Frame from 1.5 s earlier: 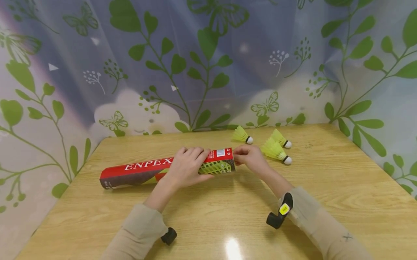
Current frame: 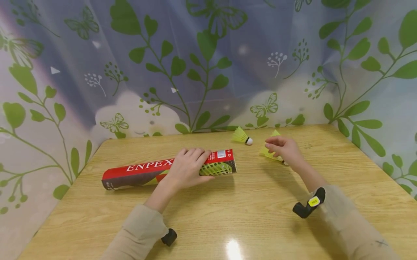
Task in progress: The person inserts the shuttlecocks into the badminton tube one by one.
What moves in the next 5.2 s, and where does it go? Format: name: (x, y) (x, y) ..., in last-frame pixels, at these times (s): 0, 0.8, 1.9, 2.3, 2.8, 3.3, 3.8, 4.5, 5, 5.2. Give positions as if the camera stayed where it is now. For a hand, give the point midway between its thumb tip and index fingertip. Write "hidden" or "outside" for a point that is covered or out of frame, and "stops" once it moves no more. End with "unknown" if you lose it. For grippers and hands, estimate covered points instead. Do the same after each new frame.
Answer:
yellow shuttlecock: (278, 157) (278, 157) (275, 156) (275, 157) (271, 159) (264, 159) (262, 160) (249, 150) (243, 150) (241, 152)
yellow shuttlecock: (266, 152) (266, 152) (266, 150) (265, 151) (260, 151) (263, 146) (265, 147) (258, 141) (262, 144) (262, 144)
right hand: (263, 142) (274, 141) (268, 147) (269, 147) (267, 148) (266, 151) (262, 151) (255, 150) (248, 154) (244, 157)

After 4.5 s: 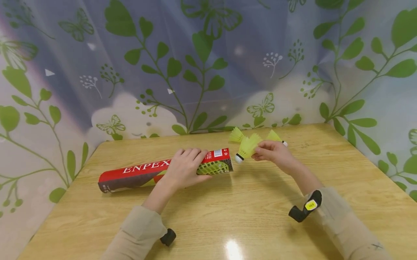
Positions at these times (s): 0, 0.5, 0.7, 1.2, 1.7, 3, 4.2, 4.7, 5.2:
yellow shuttlecock: (246, 150) (239, 150) (237, 152) (234, 155) (234, 154) (233, 157) hidden hidden hidden
right hand: (252, 150) (245, 154) (241, 157) (238, 159) (235, 160) (233, 160) (240, 155) (260, 144) (267, 142)

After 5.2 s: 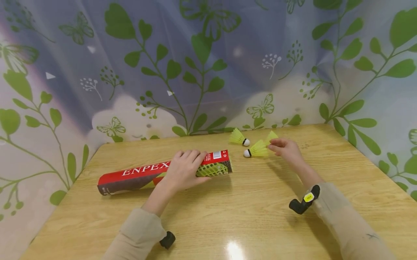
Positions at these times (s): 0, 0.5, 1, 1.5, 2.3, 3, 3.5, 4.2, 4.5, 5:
yellow shuttlecock: (257, 150) (256, 150) (258, 153) (257, 151) (251, 154) (240, 158) (235, 161) stops
right hand: (267, 142) (261, 146) (262, 148) (263, 147) (259, 151) (247, 157) (240, 162) (237, 160) stops

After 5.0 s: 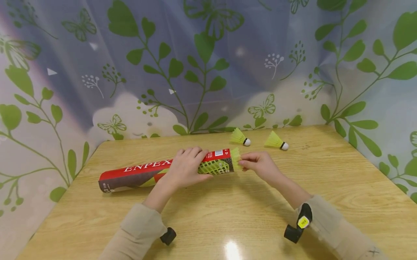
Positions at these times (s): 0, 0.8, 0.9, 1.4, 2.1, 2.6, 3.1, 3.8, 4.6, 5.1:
yellow shuttlecock: (276, 142) (276, 142) (276, 142) (276, 142) (276, 142) (276, 142) (276, 142) (271, 144) (269, 147) (274, 149)
right hand: (238, 159) (234, 161) (232, 162) (232, 162) (245, 151) (260, 134) (270, 128) (267, 136) (269, 142) (272, 142)

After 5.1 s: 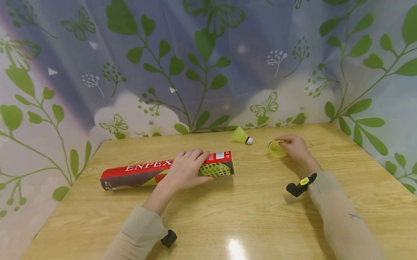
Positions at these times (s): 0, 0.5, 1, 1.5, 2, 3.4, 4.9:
yellow shuttlecock: (276, 149) (272, 148) (267, 150) (261, 154) (253, 157) (237, 161) (235, 161)
right hand: (274, 141) (271, 139) (267, 143) (263, 146) (256, 149) (240, 155) (234, 155)

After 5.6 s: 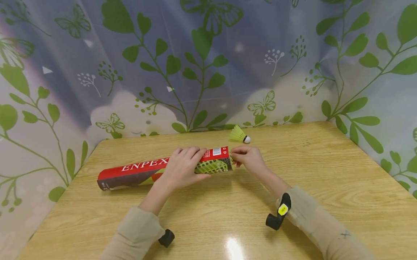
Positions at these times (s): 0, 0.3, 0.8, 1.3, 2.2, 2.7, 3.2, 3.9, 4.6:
yellow shuttlecock: (239, 135) (239, 135) (239, 135) (239, 135) (239, 135) (239, 135) (235, 134) (233, 140) (232, 142)
right hand: (230, 153) (228, 154) (227, 153) (235, 144) (241, 123) (240, 125) (232, 126) (229, 134) (232, 134)

